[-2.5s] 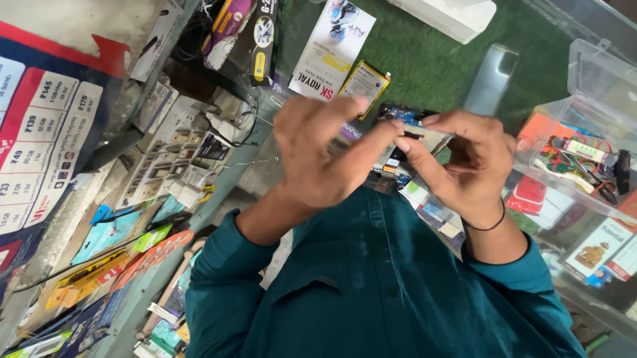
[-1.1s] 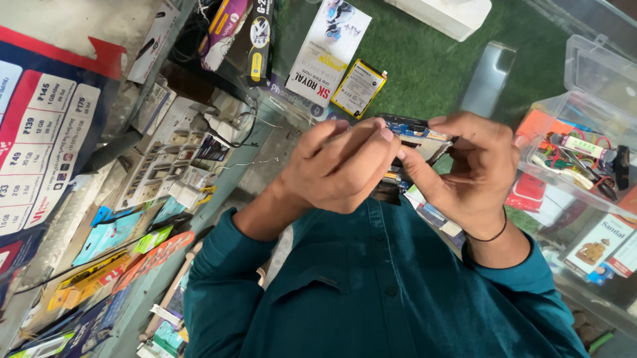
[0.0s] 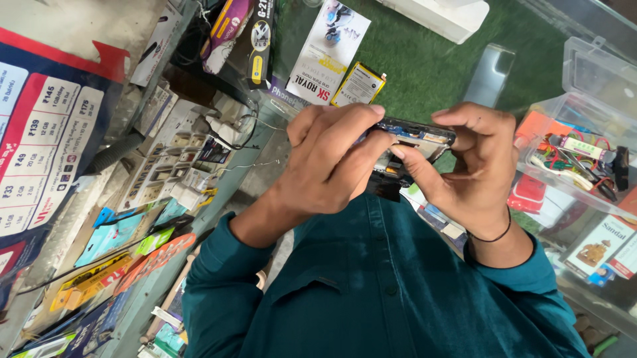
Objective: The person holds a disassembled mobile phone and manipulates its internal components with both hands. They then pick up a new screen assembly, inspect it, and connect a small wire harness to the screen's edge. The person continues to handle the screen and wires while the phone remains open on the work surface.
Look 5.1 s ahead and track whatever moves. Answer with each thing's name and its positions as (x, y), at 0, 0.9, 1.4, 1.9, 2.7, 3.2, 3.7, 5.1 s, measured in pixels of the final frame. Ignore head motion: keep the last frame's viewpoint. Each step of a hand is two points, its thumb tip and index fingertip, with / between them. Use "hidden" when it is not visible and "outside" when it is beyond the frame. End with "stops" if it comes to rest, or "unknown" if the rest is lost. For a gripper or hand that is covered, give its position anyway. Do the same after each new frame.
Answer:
opened smartphone with SK Royal screen film: (406, 156) (405, 156) (403, 157) (397, 152) (394, 151) (394, 151) (394, 152) (374, 139)
left hand: (373, 137)/(386, 129) (387, 137)/(394, 122) (388, 137)/(391, 124) (387, 132)/(383, 116) (385, 129)/(379, 108) (388, 129)/(378, 110) (383, 128)/(379, 107) (366, 109)/(360, 93)
right hand: (403, 155)/(451, 117) (407, 157)/(455, 124) (408, 156)/(456, 126) (401, 146)/(444, 115) (394, 141)/(430, 100) (394, 140)/(431, 102) (393, 140)/(428, 99) (371, 124)/(395, 82)

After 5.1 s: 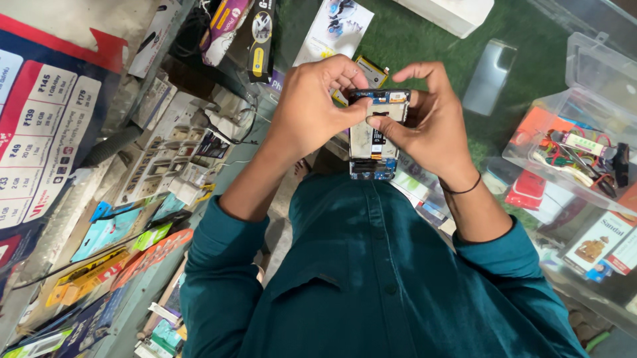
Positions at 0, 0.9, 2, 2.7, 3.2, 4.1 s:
opened smartphone with SK Royal screen film: (376, 134) (355, 130) (346, 127) (353, 127) (358, 126) (366, 123)
left hand: (369, 104)/(363, 88) (337, 74)/(332, 51) (323, 90)/(321, 74) (332, 90)/(329, 75) (336, 89)/(340, 75) (348, 99)/(348, 73)
right hand: (373, 119)/(398, 77) (354, 112)/(376, 72) (349, 111)/(373, 73) (353, 112)/(377, 71) (359, 109)/(384, 68) (367, 105)/(395, 62)

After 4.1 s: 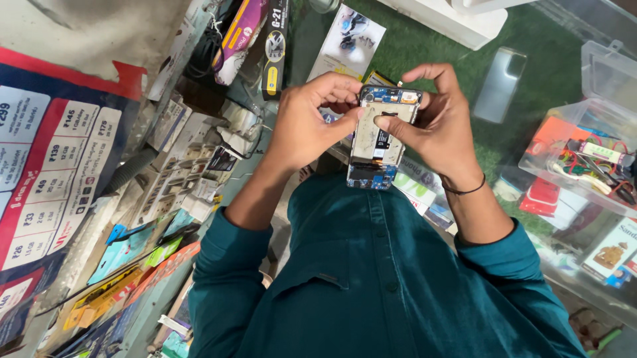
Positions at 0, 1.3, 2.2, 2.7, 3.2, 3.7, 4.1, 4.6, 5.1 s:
opened smartphone with SK Royal screen film: (380, 137) (390, 129) (391, 131) (391, 130) (391, 131) stops
left hand: (362, 114)/(361, 88) (365, 137)/(370, 84) (371, 131)/(370, 83) (371, 124)/(369, 81) (367, 124)/(367, 84) (374, 112)/(369, 84) (371, 110)/(367, 86) (374, 108)/(368, 96) (372, 98)/(362, 102)
right hand: (381, 119)/(408, 76) (392, 111)/(424, 67) (391, 112)/(427, 69) (390, 111)/(428, 76) (392, 113)/(431, 77) (391, 113)/(430, 77) (390, 113)/(431, 77) (391, 114)/(431, 76) (389, 115)/(428, 73)

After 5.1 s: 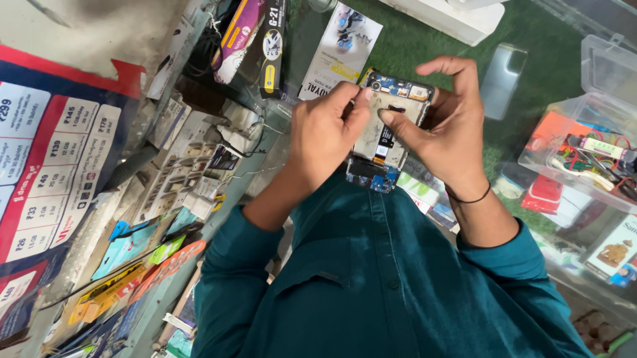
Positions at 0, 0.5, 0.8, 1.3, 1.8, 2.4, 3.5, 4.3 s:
left hand: (369, 95)/(359, 99) (369, 107)/(364, 95) (366, 121)/(369, 96) (366, 130)/(371, 90) (363, 141)/(373, 88) (360, 145)/(373, 87) (367, 130)/(371, 87) (364, 127)/(371, 85)
right hand: (385, 112)/(424, 69) (388, 111)/(425, 71) (390, 110)/(429, 65) (394, 108)/(435, 70) (395, 109)/(437, 70) stops

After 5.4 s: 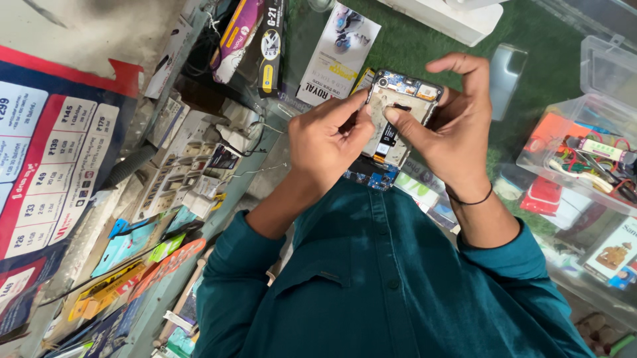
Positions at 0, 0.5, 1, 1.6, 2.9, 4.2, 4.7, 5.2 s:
opened smartphone with SK Royal screen film: (388, 129) (385, 131) (387, 133) (396, 125) (414, 72) (415, 60) (415, 59) (405, 88)
left hand: (368, 110)/(368, 87) (370, 99)/(364, 92) (363, 94)/(367, 93) (340, 100)/(334, 102) (396, 137)/(395, 135) (405, 136)/(399, 128) (406, 134)/(405, 120) (403, 71)/(404, 50)
right hand: (391, 110)/(437, 73) (388, 111)/(432, 74) (389, 109)/(432, 64) (398, 114)/(437, 76) (469, 119)/(462, 101) (429, 137)/(433, 127) (427, 138)/(438, 129) (417, 160)/(431, 151)

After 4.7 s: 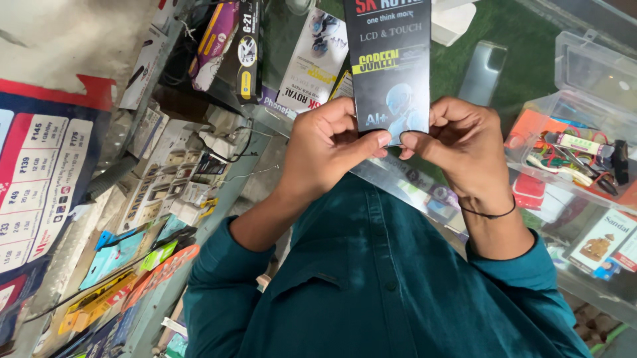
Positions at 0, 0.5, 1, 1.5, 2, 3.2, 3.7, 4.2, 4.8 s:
opened smartphone with SK Royal screen film: (390, 62) (381, 91) (392, 114) (395, 125) (391, 136) (394, 141) (392, 141) (389, 141) (393, 131)
left hand: (384, 137)/(383, 122) (373, 76)/(374, 54) (393, 99)/(392, 91) (400, 115)/(395, 91) (401, 122)/(397, 103) (404, 112)/(377, 95) (404, 104)/(382, 97) (400, 102)/(378, 93) (386, 95)/(387, 78)
right hand: (407, 139)/(417, 129) (399, 161)/(412, 151) (400, 165)/(406, 152) (399, 166)/(403, 152) (396, 167)/(402, 155) (399, 187)/(405, 174) (398, 191)/(404, 177) (397, 194)/(403, 178) (402, 184)/(408, 170)

